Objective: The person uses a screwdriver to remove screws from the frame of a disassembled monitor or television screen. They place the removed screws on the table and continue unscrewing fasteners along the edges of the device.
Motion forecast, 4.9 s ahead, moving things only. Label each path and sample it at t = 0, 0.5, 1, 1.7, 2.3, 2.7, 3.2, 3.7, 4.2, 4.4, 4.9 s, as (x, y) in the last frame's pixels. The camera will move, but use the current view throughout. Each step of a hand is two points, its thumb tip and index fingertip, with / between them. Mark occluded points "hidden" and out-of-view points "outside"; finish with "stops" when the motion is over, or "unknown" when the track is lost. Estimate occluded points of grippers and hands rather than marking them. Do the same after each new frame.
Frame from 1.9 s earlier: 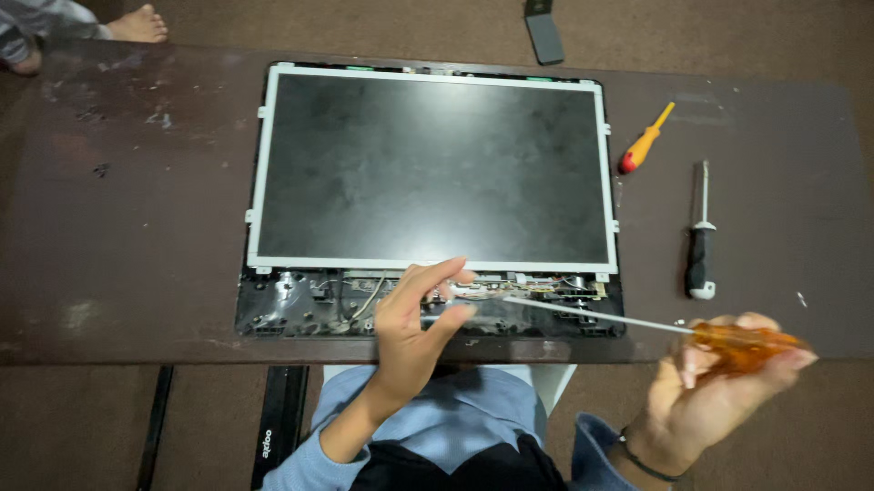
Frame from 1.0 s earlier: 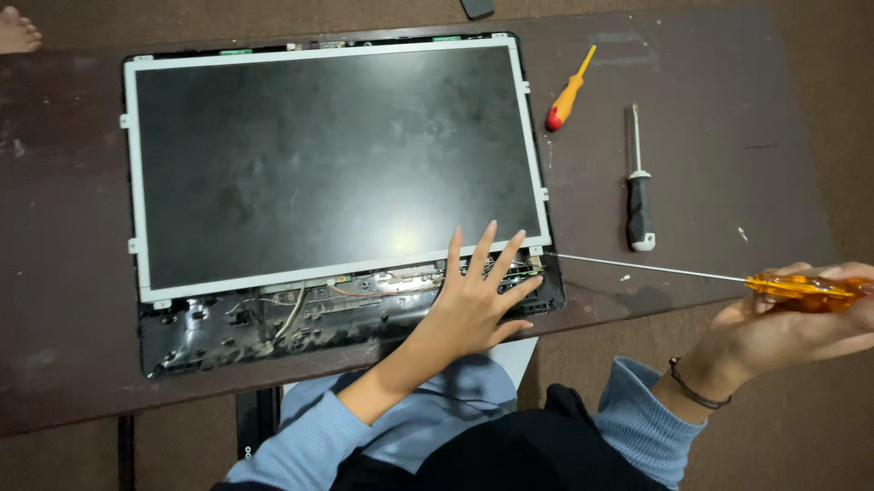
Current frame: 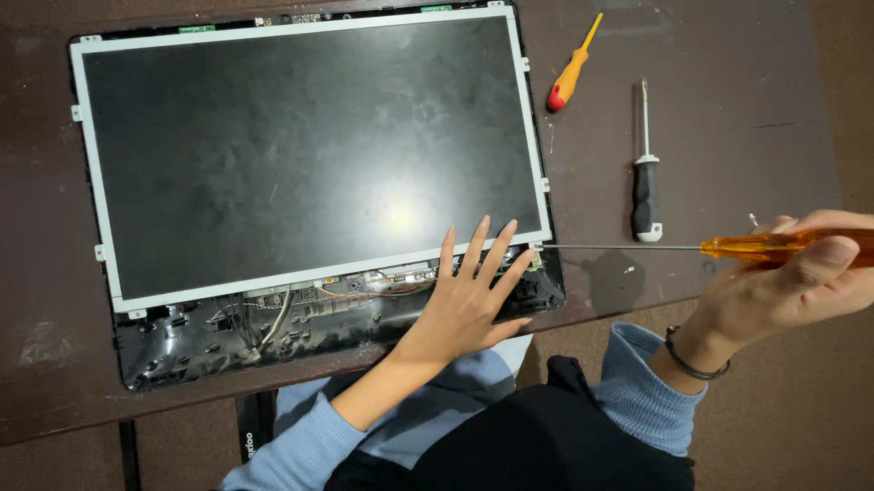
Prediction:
long screwdriver with amber handle: (724, 247) (715, 248) (690, 247) (659, 242) (688, 237) (703, 235) (706, 246) (703, 248) (704, 231) (718, 233) (719, 224)
left hand: (531, 322)/(534, 250) (529, 320)/(532, 251) (530, 321)/(531, 252) (570, 261)/(580, 217) (634, 249)/(694, 206) (644, 251)/(691, 235) (652, 251)/(720, 209) (684, 275)/(750, 201) (690, 309)/(713, 205) (661, 255)/(700, 215) (666, 248)/(693, 207)
right hand: (850, 250)/(797, 228) (837, 252)/(790, 230) (777, 251)/(744, 216) (706, 176)/(719, 245) (739, 246)/(755, 208) (722, 312)/(749, 210) (738, 272)/(721, 226) (718, 259)/(758, 218) (680, 206)/(773, 229) (662, 260)/(727, 183) (699, 239)/(741, 195)

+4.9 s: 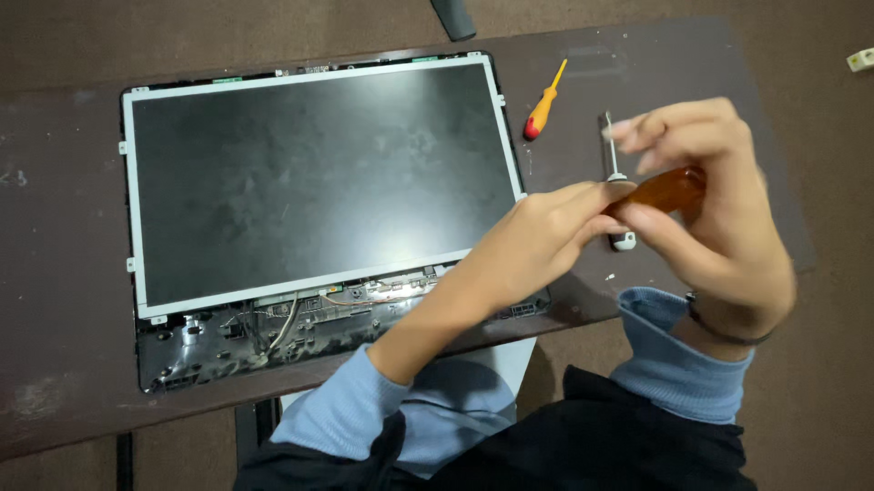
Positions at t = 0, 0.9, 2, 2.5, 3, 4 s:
long screwdriver with amber handle: (647, 196) (620, 208) (650, 215) (603, 216) (629, 225) (619, 209)
left hand: (615, 226)/(633, 191) (620, 252)/(622, 188) (606, 239)/(629, 217) (621, 245)/(618, 198) (595, 240)/(635, 211) (604, 239)/(630, 184)
right hand: (627, 203)/(652, 165) (609, 215)/(644, 165) (617, 186)/(654, 202) (627, 210)/(640, 180) (660, 219)/(621, 212) (621, 230)/(632, 188)

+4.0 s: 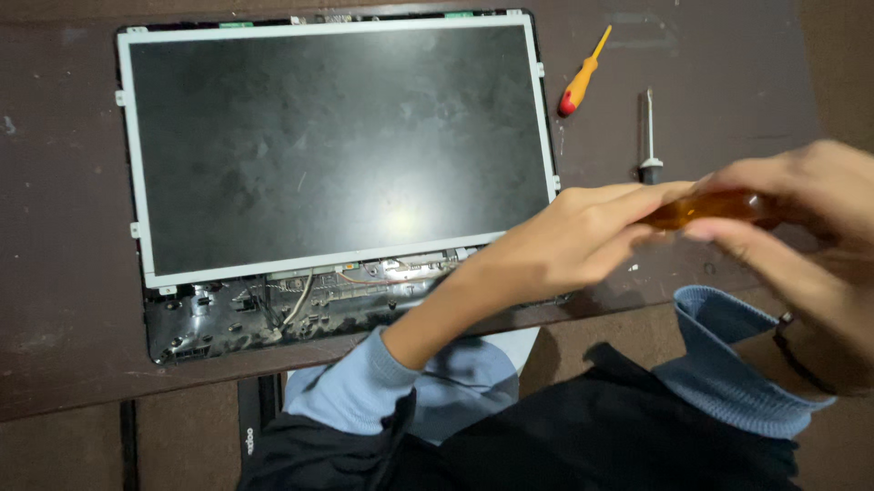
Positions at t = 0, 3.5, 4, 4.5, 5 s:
long screwdriver with amber handle: (680, 213) hidden (658, 305) (656, 284) (447, 238)
left hand: (655, 242)/(696, 186) (280, 387)/(306, 385) (370, 348)/(400, 322) (350, 308)/(353, 304) (96, 276)/(114, 250)

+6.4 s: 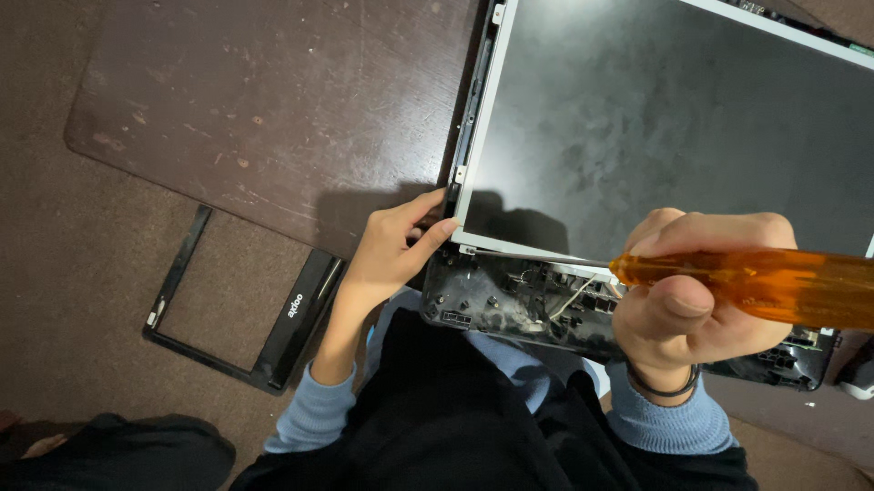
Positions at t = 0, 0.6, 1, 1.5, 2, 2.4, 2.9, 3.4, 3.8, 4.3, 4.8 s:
long screwdriver with amber handle: (658, 271) (653, 278) (711, 222) (684, 191) (682, 193) (682, 222) (661, 244) (655, 251) (648, 262) (620, 364) (663, 315)
left hand: (453, 223)/(456, 193) (453, 225)/(457, 195) (452, 224)/(457, 193) (452, 223)/(456, 194) (453, 223)/(457, 193) (453, 223)/(457, 192) (452, 221)/(445, 183) (465, 248)/(470, 239) (465, 250)/(467, 240) (469, 251)/(471, 240) (569, 298)/(583, 274)
right hand: (693, 290)/(654, 255) (695, 301)/(655, 251) (821, 216)/(748, 197) (772, 165)/(710, 168) (772, 173)/(712, 173) (772, 212)/(721, 193) (737, 255)/(699, 208) (722, 268)/(684, 217) (704, 285)/(660, 243) (578, 369)/(589, 308) (575, 280)/(714, 320)

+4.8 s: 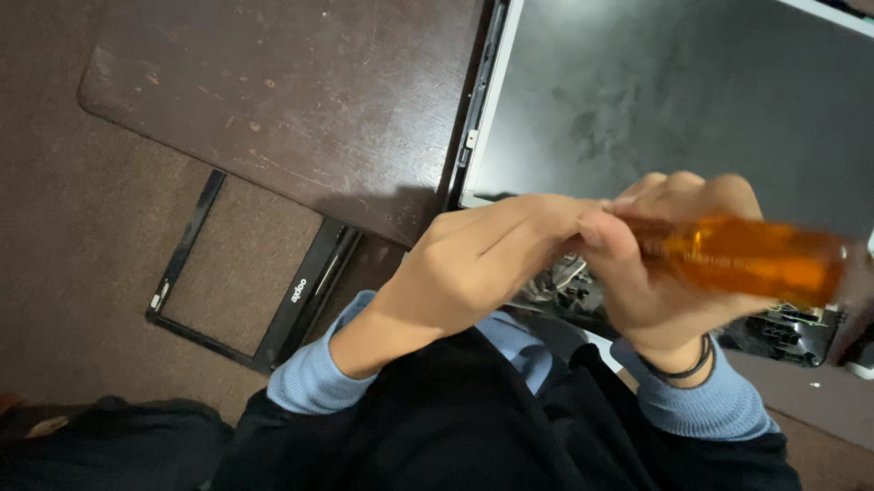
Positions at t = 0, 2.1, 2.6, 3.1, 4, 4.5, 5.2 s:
long screwdriver with amber handle: (676, 250) (623, 226) (629, 235) (647, 256) (645, 262) (619, 251) (591, 257)
left hand: (581, 242)/(596, 214) (594, 244)/(658, 166) (600, 264)/(656, 170) (619, 300)/(661, 210) (613, 316)/(657, 196) (602, 295)/(630, 201) (555, 240)/(573, 226)

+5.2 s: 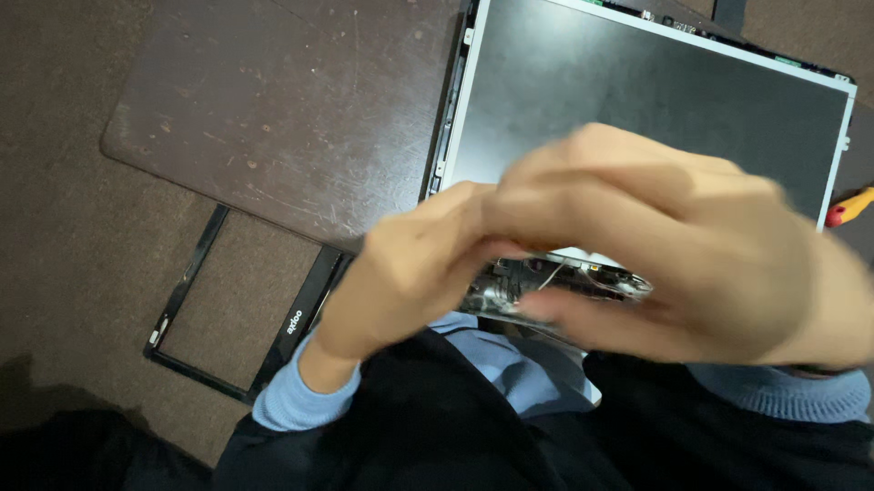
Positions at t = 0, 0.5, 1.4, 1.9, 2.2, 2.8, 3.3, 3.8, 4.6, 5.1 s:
long screwdriver with amber handle: (514, 247) (500, 251) (502, 225) (507, 231) (492, 238) (793, 382) (696, 386) (692, 380) (767, 302) (694, 370)
disassembled monitor: (631, 166) (631, 166) (631, 166) (631, 166) (631, 166) (625, 187) (598, 193) (586, 186) (603, 182) (586, 163)
left hand: (496, 241)/(510, 229) (484, 258)/(492, 250) (458, 224)/(490, 226) (484, 229)/(493, 226) (474, 265)/(492, 213) (500, 4)/outside outside (472, 25)/(450, 5) (415, 232)/(383, 215) (413, 240)/(375, 230)
right hand: (523, 271)/(517, 224) (532, 307)/(476, 262) (464, 254)/(549, 235) (462, 279)/(424, 180) (459, 324)/(449, 262) outside (679, 364)/(660, 367) (697, 318)/(678, 329) (724, 266)/(712, 262) (657, 376)/(661, 383)

